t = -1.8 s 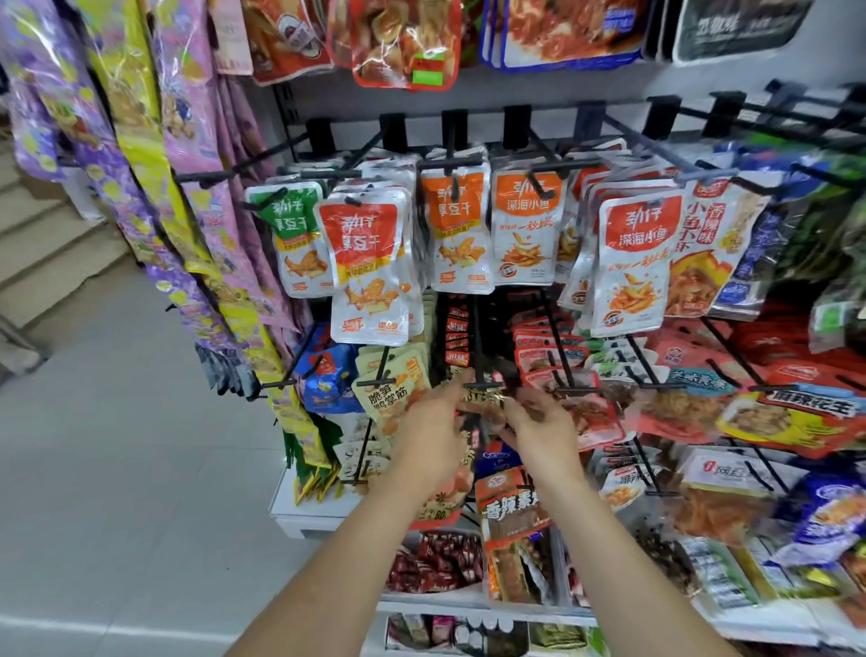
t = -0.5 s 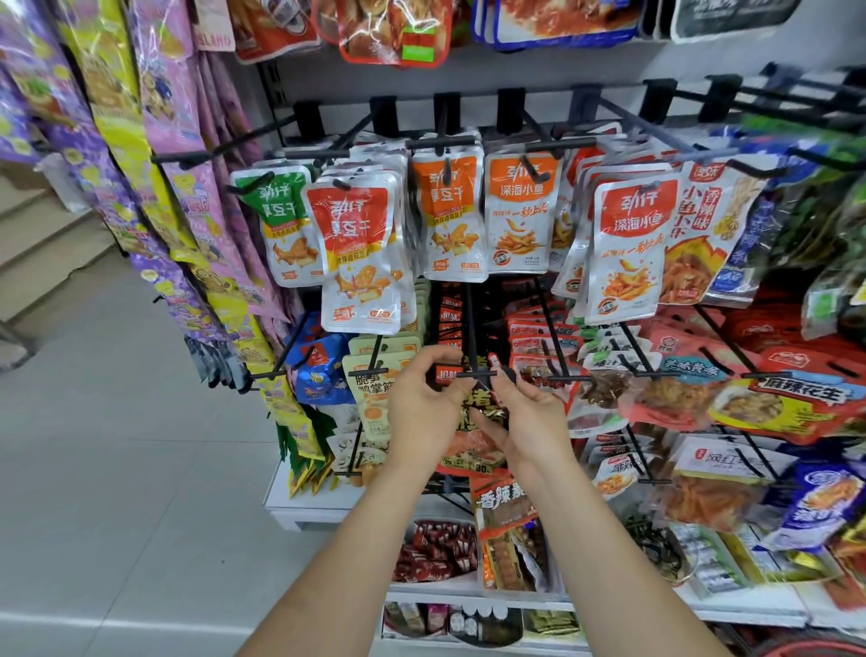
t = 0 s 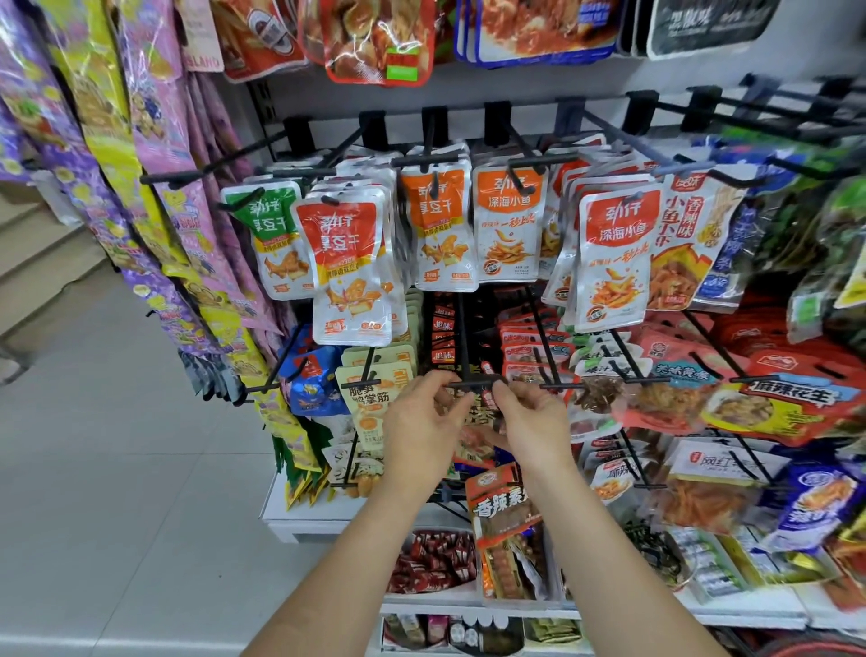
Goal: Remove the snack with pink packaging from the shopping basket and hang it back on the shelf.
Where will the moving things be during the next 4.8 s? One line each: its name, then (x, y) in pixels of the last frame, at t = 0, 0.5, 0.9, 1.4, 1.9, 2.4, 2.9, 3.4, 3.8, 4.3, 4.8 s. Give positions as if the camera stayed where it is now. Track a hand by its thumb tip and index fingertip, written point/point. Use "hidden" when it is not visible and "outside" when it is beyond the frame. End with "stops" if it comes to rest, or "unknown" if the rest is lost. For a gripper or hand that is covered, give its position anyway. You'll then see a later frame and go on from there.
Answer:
black and red sausage snack packet: (474, 427) (472, 406) (465, 409) (463, 402) (464, 411) (470, 396) (470, 381) (474, 392) (460, 397) (462, 404) (463, 406)
left hand: (472, 392)/(459, 378) (447, 389)/(451, 341) (444, 375)/(449, 314) (441, 384)/(451, 321) (429, 420)/(440, 360) (468, 399)/(444, 348) (456, 395)/(438, 341) (457, 395)/(446, 331) (450, 381)/(445, 307) (451, 379)/(445, 312) (455, 394)/(447, 327)
right hand: (493, 378)/(494, 385) (491, 406)/(482, 339) (484, 377)/(479, 309) (491, 404)/(478, 331) (489, 420)/(481, 357) (498, 407)/(498, 345) (499, 396)/(491, 342) (498, 378)/(493, 335) (467, 371)/(478, 317) (483, 374)/(485, 312) (492, 412)/(475, 347)

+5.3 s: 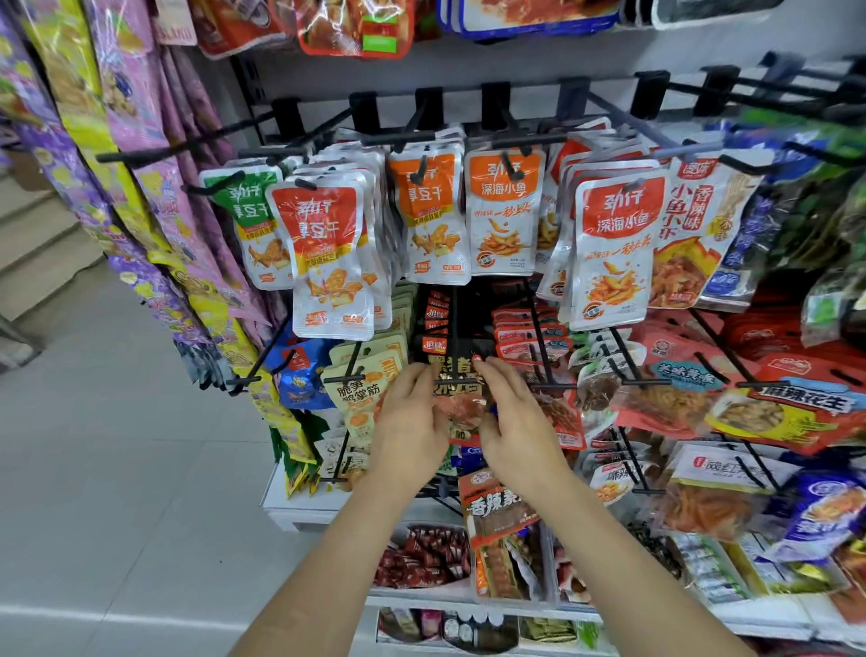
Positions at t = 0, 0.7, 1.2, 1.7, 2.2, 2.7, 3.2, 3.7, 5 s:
black and red sausage snack packet: (460, 396) (449, 394) (447, 398) (456, 405) (457, 405) (462, 399) (460, 389) (466, 397) (442, 398)
left hand: (431, 410)/(435, 372) (427, 362)/(436, 291) (440, 305)/(445, 297) (424, 370)/(431, 296) (412, 442)/(433, 399) (431, 421)/(459, 374) (433, 417)/(443, 374) (449, 414)/(441, 378) (419, 342)/(433, 315)
right hand: (488, 416)/(475, 357) (478, 406)/(472, 339) (474, 411)/(470, 325) (487, 391)/(481, 332) (473, 382)/(480, 329) (488, 424)/(474, 356) (482, 408)/(471, 344) (488, 411)/(474, 355) (471, 398)/(462, 332)

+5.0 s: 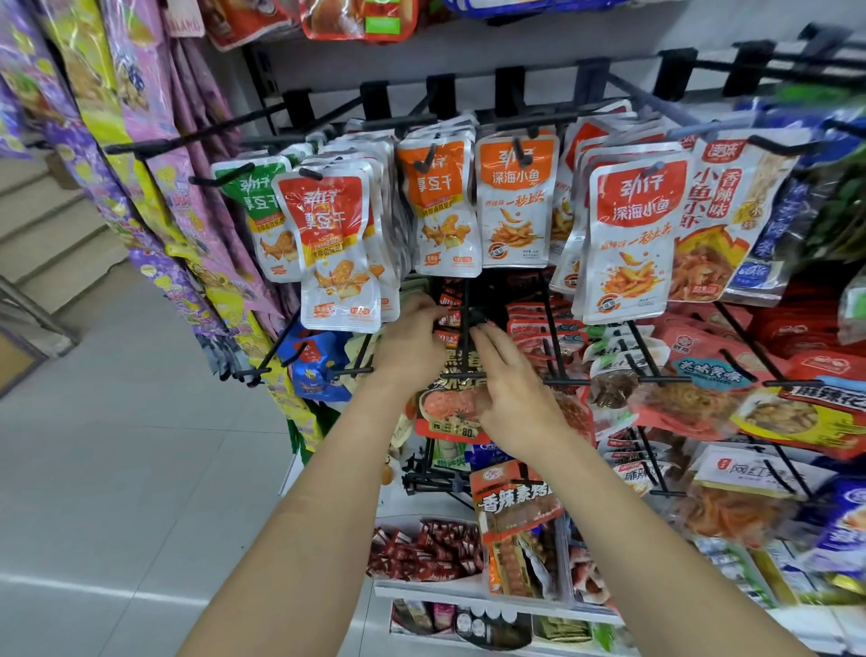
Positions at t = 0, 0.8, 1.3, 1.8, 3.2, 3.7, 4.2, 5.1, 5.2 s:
left hand: (430, 336)/(445, 308) (441, 431)/(476, 382) (477, 458)/(497, 424) outside outside outside outside outside outside
right hand: (482, 392)/(473, 325) (556, 486)/(543, 431) (723, 616)/(700, 574) unknown

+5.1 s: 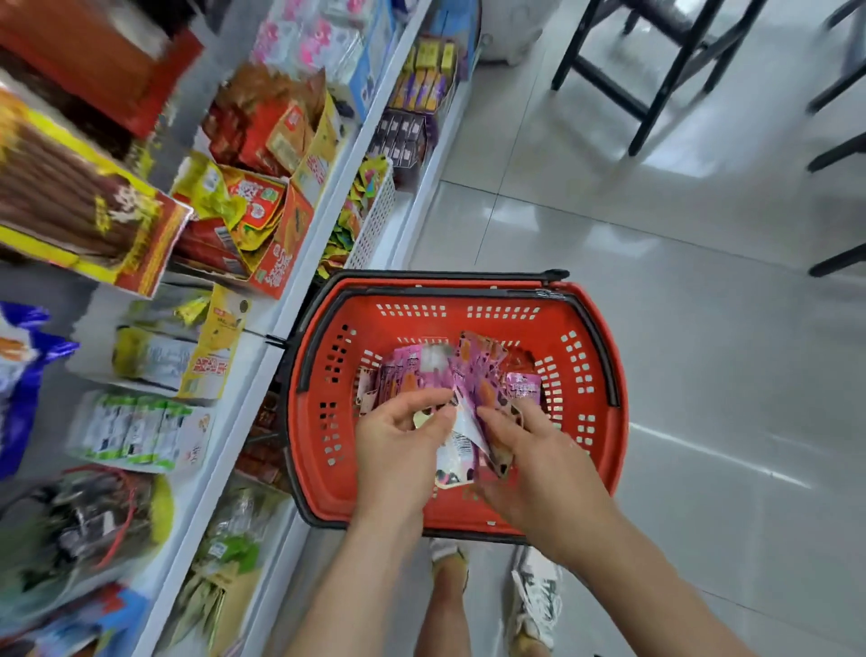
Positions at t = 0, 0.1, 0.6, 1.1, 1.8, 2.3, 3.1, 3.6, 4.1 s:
bunch of pink snack packets: (463, 420) (467, 439) hidden hidden hidden hidden hidden hidden hidden
right hand: (468, 480)/(465, 415) (455, 509)/(451, 415) unknown

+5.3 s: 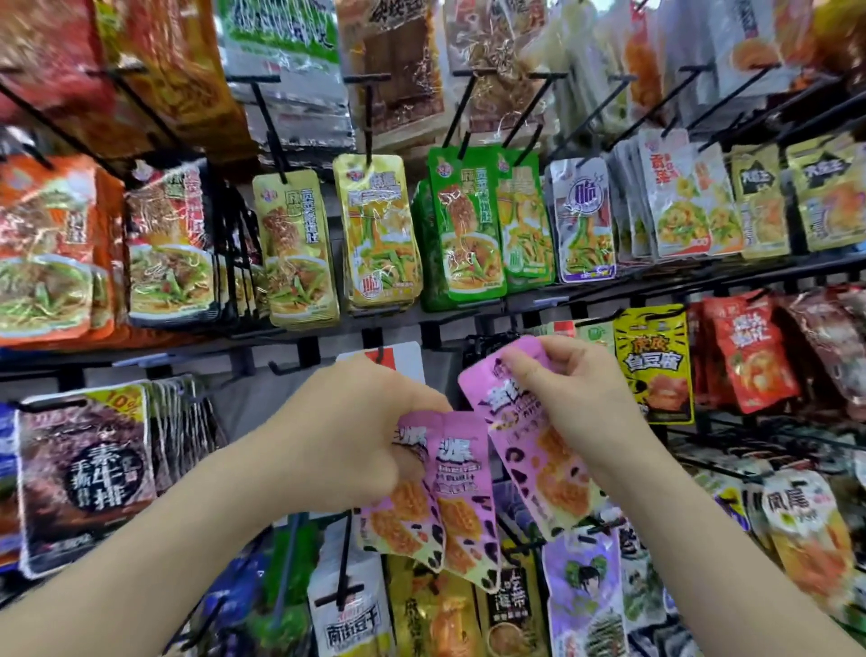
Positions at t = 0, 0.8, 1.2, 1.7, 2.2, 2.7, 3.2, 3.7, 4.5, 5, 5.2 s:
bunch of pink snack packets: (419, 494) (402, 475) (403, 477) (409, 482) (412, 500) (399, 476) (416, 473) (416, 489) (412, 494) (435, 490) (438, 491)
pink snack packet: (534, 436) (493, 424) (477, 409) (467, 396) (467, 396) hidden hidden hidden hidden hidden hidden
pink snack packet: hidden hidden hidden (466, 465) (480, 457) (491, 411) (495, 422) (478, 414) (471, 415) (467, 393) (467, 393)
left hand: (433, 463)/(463, 426) (421, 431)/(462, 336) (426, 446)/(459, 361) (435, 451)/(428, 383) (448, 455)/(452, 420) (431, 438)/(470, 349) (443, 426)/(469, 324) (440, 443)/(454, 340) (438, 453)/(446, 383) (443, 448)/(434, 391) (453, 444)/(443, 395)
right hand: (500, 348)/(494, 365) (468, 343)/(475, 344) (468, 362)/(473, 353) (448, 414)/(448, 419) (465, 391)/(461, 405) (477, 340)/(480, 340) (479, 347)/(471, 347) (478, 351)/(495, 353) (484, 352)/(490, 345) (458, 432)/(430, 434) (470, 464)/(447, 447)

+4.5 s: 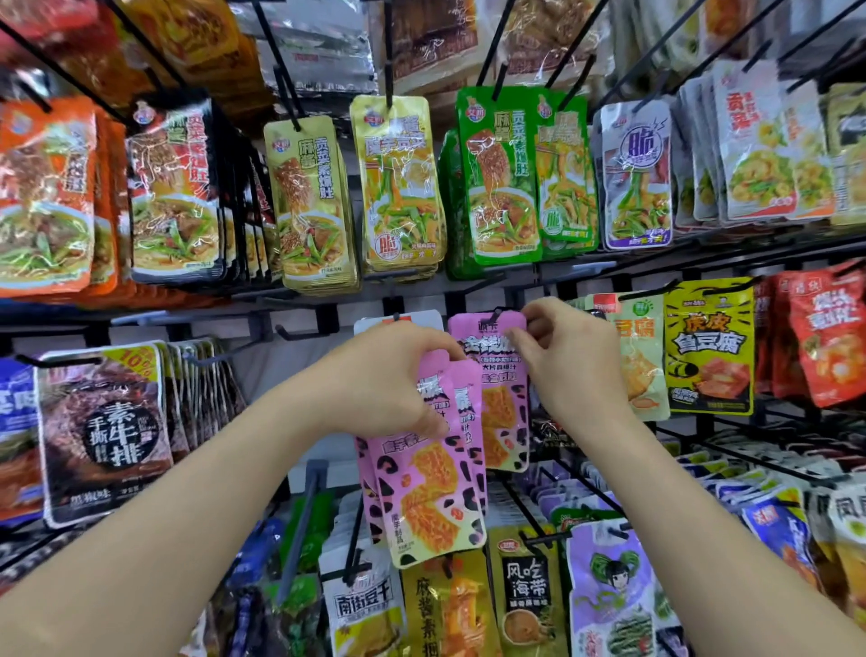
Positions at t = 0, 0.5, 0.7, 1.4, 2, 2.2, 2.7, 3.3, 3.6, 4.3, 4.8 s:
bunch of pink snack packets: (426, 474) (449, 474) (453, 475) (472, 443) (474, 475) (478, 485) (447, 467) (459, 462) (458, 462) (447, 470) (457, 449)
pink snack packet: (495, 393) (489, 366) (489, 366) (489, 366) (489, 366) (489, 366) hidden hidden hidden hidden hidden
pink snack packet: hidden hidden hidden (518, 411) (519, 443) (526, 455) (505, 392) (518, 398) (521, 396) (506, 395) (496, 352)
left hand: (456, 432)/(469, 356) (461, 428)/(453, 363) (473, 424)/(463, 369) (443, 399)/(439, 382) (455, 439)/(505, 437) (459, 455)/(502, 442) (447, 418)/(505, 307) (466, 411)/(502, 287) (462, 410)/(500, 286) (458, 417)/(482, 313) (459, 410)/(479, 332)
right hand: (513, 324)/(520, 317) (478, 411)/(448, 411) (490, 448)/(466, 427) (518, 387)/(494, 389) (500, 403)/(499, 388) (501, 401)/(519, 358) (514, 323)/(512, 334) (519, 305)/(545, 340) (517, 306)/(545, 341) (499, 325)/(523, 309) (467, 382)/(443, 397)

